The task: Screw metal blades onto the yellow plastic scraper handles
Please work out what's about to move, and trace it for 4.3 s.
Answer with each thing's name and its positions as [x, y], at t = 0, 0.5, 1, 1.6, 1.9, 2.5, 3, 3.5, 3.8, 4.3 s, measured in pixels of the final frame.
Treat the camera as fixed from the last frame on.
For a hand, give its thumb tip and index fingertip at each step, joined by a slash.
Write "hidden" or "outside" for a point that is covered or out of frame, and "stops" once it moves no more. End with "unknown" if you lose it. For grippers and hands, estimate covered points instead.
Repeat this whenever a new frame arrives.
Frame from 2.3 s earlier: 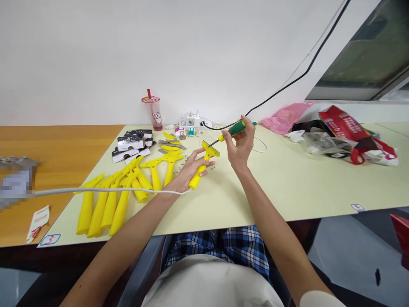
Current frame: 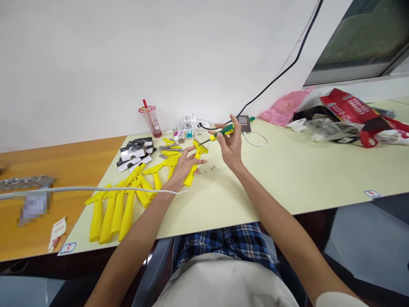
right hand: [220, 134]/[230, 115] [218, 134]/[230, 116] [216, 134]/[225, 122] [213, 136]/[224, 129] [215, 135]/[226, 129] [215, 135]/[225, 127] [218, 133]/[227, 128] [217, 135]/[225, 126] [215, 135]/[223, 123] [221, 132]/[232, 120]

